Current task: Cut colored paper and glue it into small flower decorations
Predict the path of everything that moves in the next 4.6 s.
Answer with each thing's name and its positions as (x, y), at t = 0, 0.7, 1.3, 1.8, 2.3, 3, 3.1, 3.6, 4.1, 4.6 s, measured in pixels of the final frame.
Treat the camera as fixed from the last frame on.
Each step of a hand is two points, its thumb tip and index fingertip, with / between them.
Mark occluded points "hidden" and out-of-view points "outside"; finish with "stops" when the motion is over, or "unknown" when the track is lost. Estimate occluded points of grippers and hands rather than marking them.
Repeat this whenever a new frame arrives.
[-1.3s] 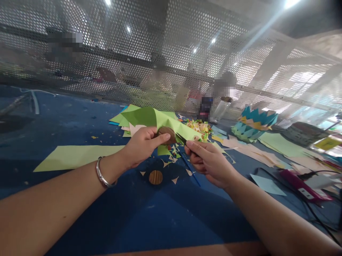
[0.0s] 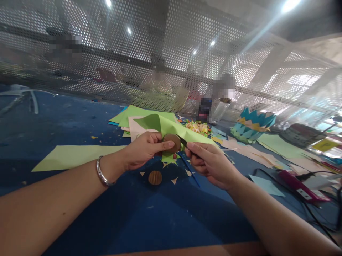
green paper sheet: hidden (174, 128) (169, 126) (157, 118) (161, 117) (180, 130) (181, 129) (183, 135) (186, 136) (189, 139)
brown cardboard disc: hidden (174, 143) (174, 143) (173, 142) (173, 143) (172, 146) (172, 146) (170, 149) (168, 145) (174, 150)
right hand: (187, 142)/(190, 157) (187, 141)/(192, 155) (188, 140)/(193, 155) (188, 142)/(194, 156) (188, 143)/(194, 157) (188, 147)/(194, 159) (188, 147)/(194, 160) (186, 149)/(197, 160) (187, 150)/(193, 160) (178, 155)/(182, 157)

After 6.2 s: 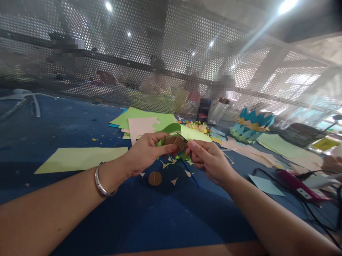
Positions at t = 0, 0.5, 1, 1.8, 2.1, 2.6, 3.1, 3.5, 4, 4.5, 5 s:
left hand: (181, 148)/(181, 146) (181, 149)/(181, 145) (179, 145)/(177, 143) (179, 144)/(178, 136) (180, 145)/(178, 136) (181, 146)/(179, 137) (178, 146)/(180, 137) (179, 145)/(179, 139) (179, 147)/(180, 140) stops
right hand: (189, 141)/(188, 156) (189, 142)/(191, 158) (189, 141)/(192, 157) (190, 141)/(193, 157) (190, 141)/(192, 157) (190, 141)/(192, 157) (190, 142)/(194, 158) stops

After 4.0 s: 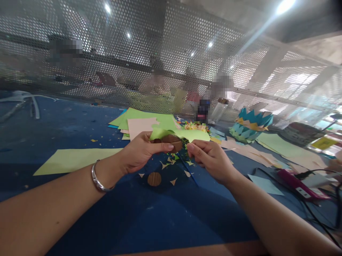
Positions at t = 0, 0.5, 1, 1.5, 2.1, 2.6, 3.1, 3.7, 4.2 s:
left hand: (178, 147)/(179, 140) (178, 147)/(179, 141) (176, 150)/(179, 143) (176, 152)/(180, 145) (176, 154)/(181, 147) (176, 156)/(181, 151) (173, 153)/(179, 148) (181, 143)/(182, 142) (175, 138)/(176, 137)
right hand: (188, 146)/(193, 159) (187, 146)/(194, 160) (186, 147)/(194, 160) (185, 147)/(194, 160) (185, 148)/(193, 161) (184, 150)/(194, 162) (183, 149)/(189, 158) (181, 148)/(184, 154) (186, 143)/(186, 157)

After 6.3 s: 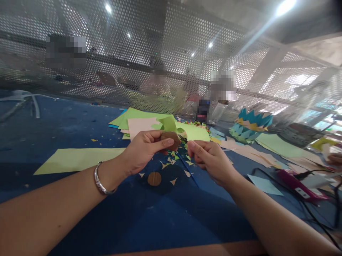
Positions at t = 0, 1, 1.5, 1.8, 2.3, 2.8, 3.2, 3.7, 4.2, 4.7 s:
brown cardboard disc: (170, 142) (174, 147) (174, 146) (172, 145) (173, 145) (173, 147) (172, 147) (172, 148) stops
left hand: (177, 141)/(179, 137) (183, 147)/(183, 147) (181, 147)/(180, 146) (180, 147)/(179, 145) (181, 147)/(179, 148) (180, 148)/(181, 149) (180, 150)/(180, 152) (180, 152)/(179, 154) (179, 153)/(176, 156) (179, 154)/(175, 158)
right hand: (188, 141)/(193, 158) (188, 142)/(192, 160) (188, 143)/(193, 160) (188, 143)/(193, 160) (188, 144)/(193, 160) (187, 145)/(193, 161) (187, 146)/(192, 161) (186, 147)/(192, 161) stops

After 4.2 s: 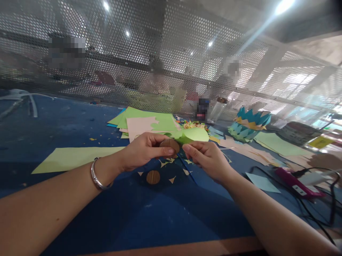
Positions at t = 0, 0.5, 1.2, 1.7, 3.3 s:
green paper sheet: (190, 134) (191, 134) (187, 134) (187, 136) (183, 136)
brown cardboard disc: (169, 148) (169, 148) (167, 150) (166, 153) (170, 171)
left hand: (178, 151)/(174, 155) (177, 153)/(174, 156) (174, 156)/(173, 159) (174, 159)/(170, 162) (161, 134)/(156, 139)

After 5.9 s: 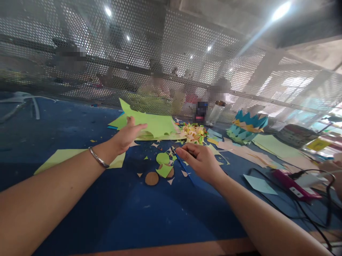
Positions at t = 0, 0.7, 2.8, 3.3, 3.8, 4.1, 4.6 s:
small metal scissors: (177, 150) (181, 159) (179, 152) (179, 152) (180, 151) (181, 144) (187, 154)
pale pink paper sheet: (139, 126) (139, 126) (132, 134) (124, 119) (110, 96) (149, 112) (181, 134)
pointed green paper scrap: (165, 171) (165, 170) (151, 148) (151, 148) (151, 148) (151, 148) hidden
right hand: (177, 149)/(185, 160) (177, 160)/(188, 166) (176, 156)/(188, 162) (176, 156)/(189, 162) (175, 153)/(189, 161) (176, 147)/(184, 156) (185, 144)/(189, 153)

